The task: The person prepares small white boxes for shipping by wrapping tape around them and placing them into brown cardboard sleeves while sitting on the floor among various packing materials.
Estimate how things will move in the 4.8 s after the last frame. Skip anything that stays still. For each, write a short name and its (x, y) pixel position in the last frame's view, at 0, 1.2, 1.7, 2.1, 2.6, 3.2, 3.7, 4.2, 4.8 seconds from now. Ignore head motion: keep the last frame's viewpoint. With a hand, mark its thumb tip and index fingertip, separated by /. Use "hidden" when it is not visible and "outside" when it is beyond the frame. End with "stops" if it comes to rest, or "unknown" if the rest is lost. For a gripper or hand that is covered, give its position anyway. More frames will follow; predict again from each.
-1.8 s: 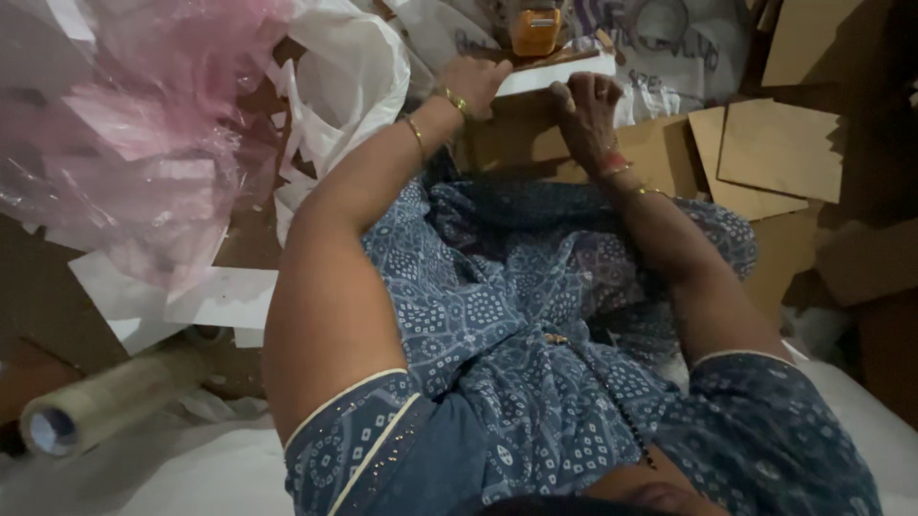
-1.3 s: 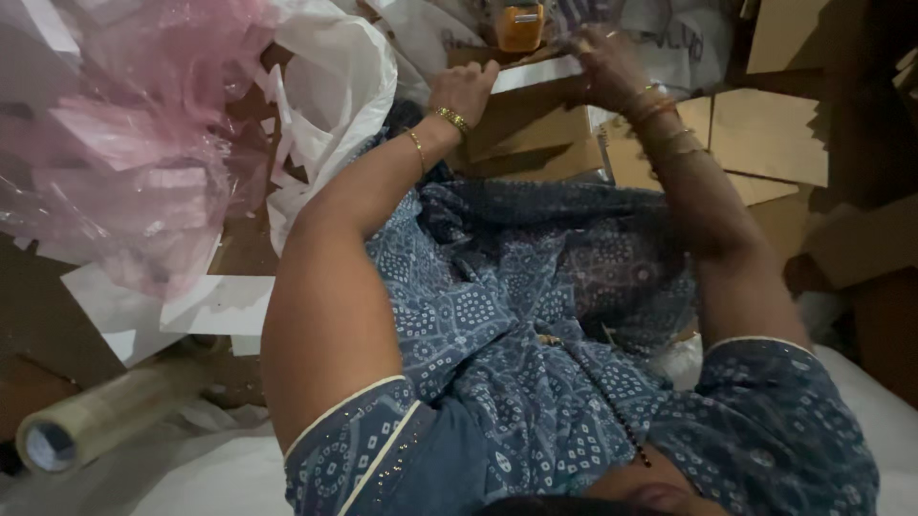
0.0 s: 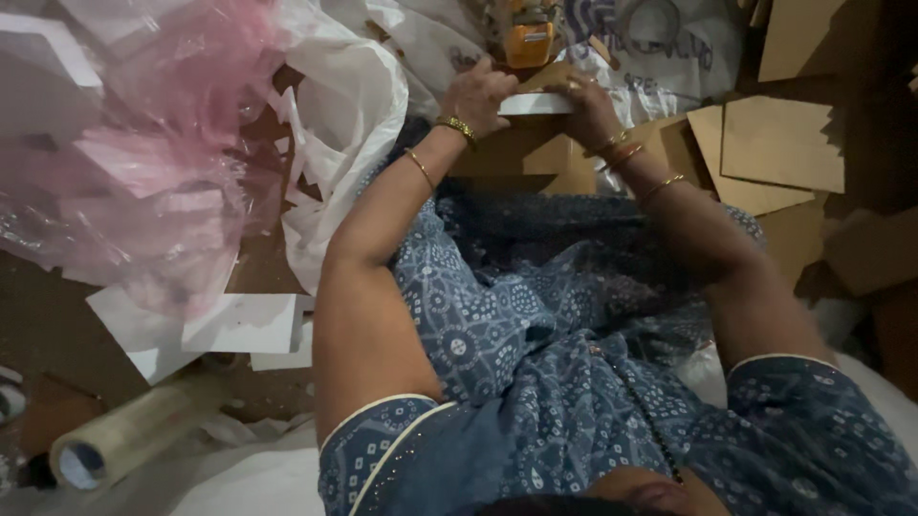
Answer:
left hand: (506, 121)/(508, 92) (507, 83)/(533, 81) (512, 81)/(532, 78) (519, 114)/(528, 83) (514, 116)/(524, 84) (512, 124)/(525, 90) (507, 125)/(523, 95) stops
right hand: (547, 117)/(546, 86) (534, 11)/(544, 24) (563, 32)/(559, 48) (559, 79)/(557, 98) (552, 132)/(555, 145) (558, 126)/(561, 119) (573, 65)/(573, 58) (542, 48)/(543, 55) (556, 83)/(562, 81)

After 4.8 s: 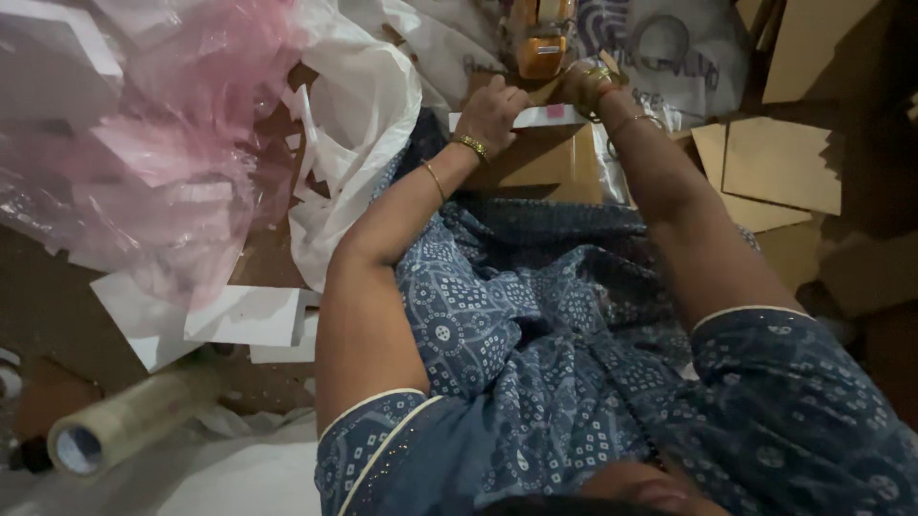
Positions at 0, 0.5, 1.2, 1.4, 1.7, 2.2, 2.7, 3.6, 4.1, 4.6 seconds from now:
white foam block sandwiched in brown cardboard: (522, 140) (516, 142) (566, 131) (568, 127) (577, 124) (576, 128) (573, 127) (581, 129) (581, 136) (580, 115)
left hand: (512, 127)/(527, 109) (480, 127)/(486, 105) (532, 109)/(529, 75) (530, 109)/(530, 79) (522, 115)/(529, 86) (512, 124)/(529, 92) (509, 116)/(521, 91) (508, 114)/(519, 94) (515, 104)/(514, 105) (535, 120)/(526, 94)
right hand: (562, 94)/(568, 93) (555, 137)/(556, 111) (573, 63)/(549, 33) (556, 49)/(544, 41) (530, 115)/(529, 126) (537, 139)/(532, 131) (547, 132)/(558, 134) (537, 82)/(545, 76) (545, 97)/(545, 86) (610, 108)/(630, 87)

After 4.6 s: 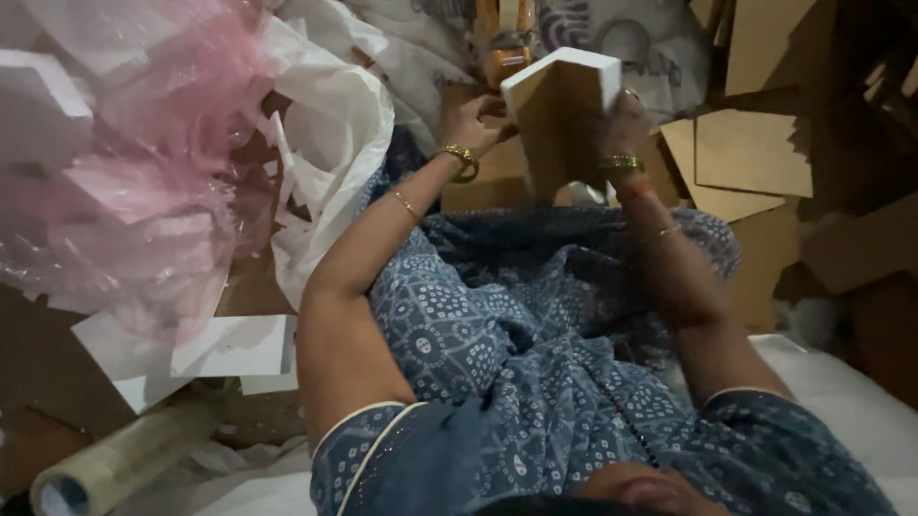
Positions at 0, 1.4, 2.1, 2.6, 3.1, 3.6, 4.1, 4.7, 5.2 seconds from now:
white foam block sandwiched in brown cardboard: (559, 120) (497, 137) (495, 137) (497, 137) (495, 142) (496, 140) (496, 137) stops
left hand: (516, 129)/(505, 105) (492, 84)/(493, 91) (501, 112)/(515, 95) (504, 124)/(516, 99) (494, 121)/(509, 105) (493, 115)/(504, 109) (497, 98)/(500, 96) (497, 99)/(501, 93) (449, 111)/(455, 95)
right hand: (588, 112)/(605, 90) (524, 57)/(530, 64) (529, 130)/(546, 122) (538, 130)/(557, 127) (538, 74)/(540, 78) (516, 71)/(523, 75) (513, 81)/(519, 76) (535, 77)/(543, 79) (539, 119)/(535, 101)

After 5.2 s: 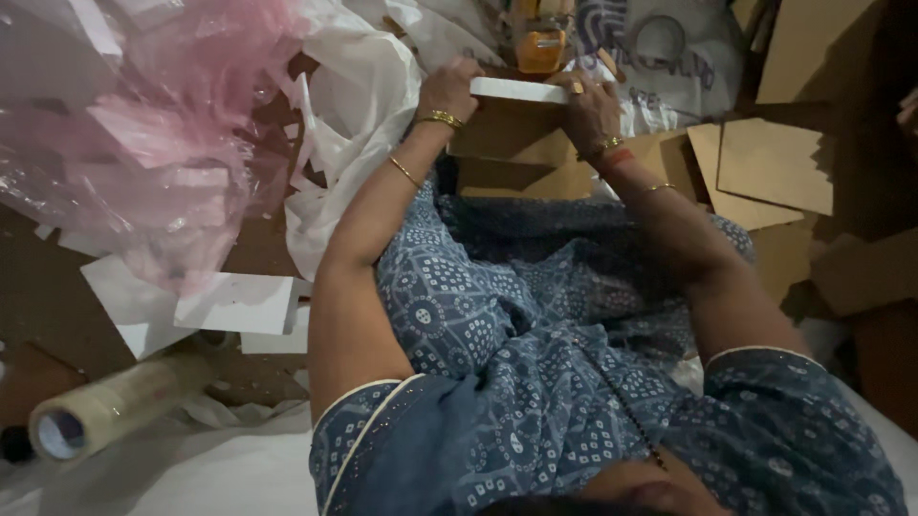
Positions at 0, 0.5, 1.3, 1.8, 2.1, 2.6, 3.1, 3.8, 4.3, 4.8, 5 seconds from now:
white foam block sandwiched in brown cardboard: (516, 115) (565, 117) (572, 110) (576, 117) (575, 111) (579, 120) (574, 125) (562, 138) (589, 108) hidden hidden
left hand: (470, 91)/(478, 75) (505, 89)/(507, 73) (507, 97)/(526, 70) (515, 114)/(527, 82) (509, 103)/(520, 76) (529, 109)/(525, 87) (511, 85)/(521, 88) (522, 93)/(519, 100) (443, 188)/(430, 172) (249, 255)/(227, 269) (211, 313)/(179, 345)
right hand: (559, 106)/(557, 88) (580, 54)/(587, 29) (531, 109)/(533, 119) (540, 115)/(536, 105) (545, 109)/(545, 105) (542, 53)/(553, 61) (535, 59)/(537, 56) (581, 135)/(579, 89) (642, 128)/(662, 100) (574, 281)/(547, 246) (599, 219)/(577, 181)

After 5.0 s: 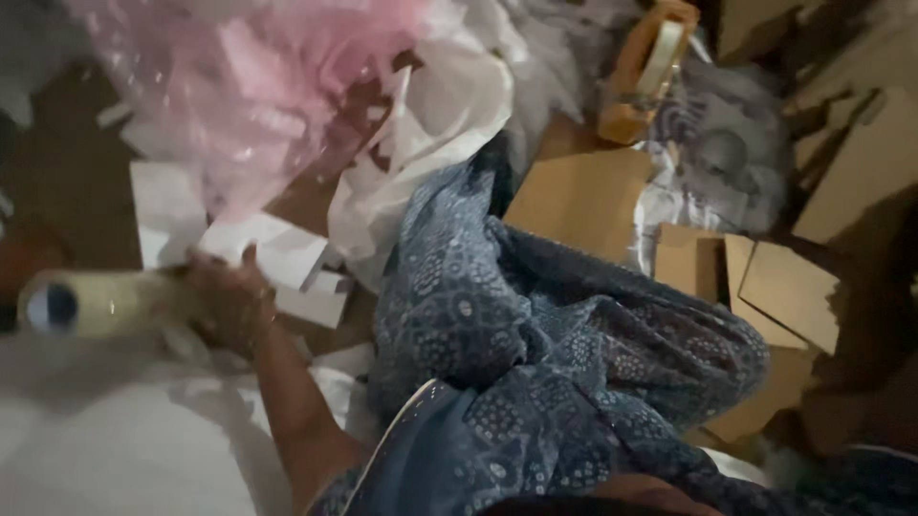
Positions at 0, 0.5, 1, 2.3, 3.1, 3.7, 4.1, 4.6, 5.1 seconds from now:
white foam block: (264, 249) (286, 234) (574, 117) (747, 178) (765, 183) (759, 189) (617, 189) (586, 200) (586, 180)
brown cardboard sheet: hidden hidden hidden hidden (575, 190) (584, 171) (595, 142) stops
left hand: (245, 236)/(204, 255) (290, 243)/(284, 250) (527, 180)/(546, 144) (532, 156)/(540, 130) (545, 151)/(554, 128) (560, 122)/(561, 98) (556, 108)/(564, 95) (566, 117)/(565, 97) (562, 138)/(560, 135)
right hand: (658, 266)/(646, 227) (807, 143)/(826, 100) (769, 116)/(779, 94) (761, 207)/(799, 192) (621, 210)/(635, 187) (766, 196)/(812, 195) (656, 197)/(674, 176) (613, 196)/(610, 178) (608, 176)/(622, 142)

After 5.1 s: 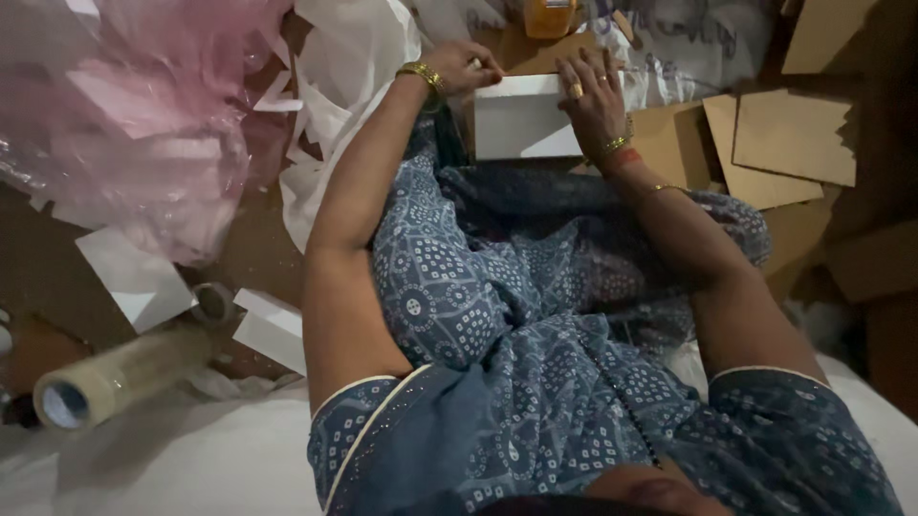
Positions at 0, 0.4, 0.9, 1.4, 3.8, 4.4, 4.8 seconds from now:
white foam block: (536, 115) (542, 112) (547, 104) (544, 104) (530, 114) (557, 85) (552, 81)
brown cardboard sheet: hidden hidden hidden hidden (847, 75) (538, 136) (536, 131)
left hand: (496, 76)/(495, 72) (519, 85)/(521, 74) (512, 92)/(525, 54) (514, 83)/(527, 48) (493, 89)/(501, 65) (500, 95)/(504, 66) (508, 89)/(507, 65)
right hand: (560, 100)/(561, 60) (566, 97)/(563, 59) (607, 106)/(638, 24) (575, 96)/(594, 74) (848, 92)/(866, 71) (554, 122)/(553, 120) (547, 102)/(548, 101)

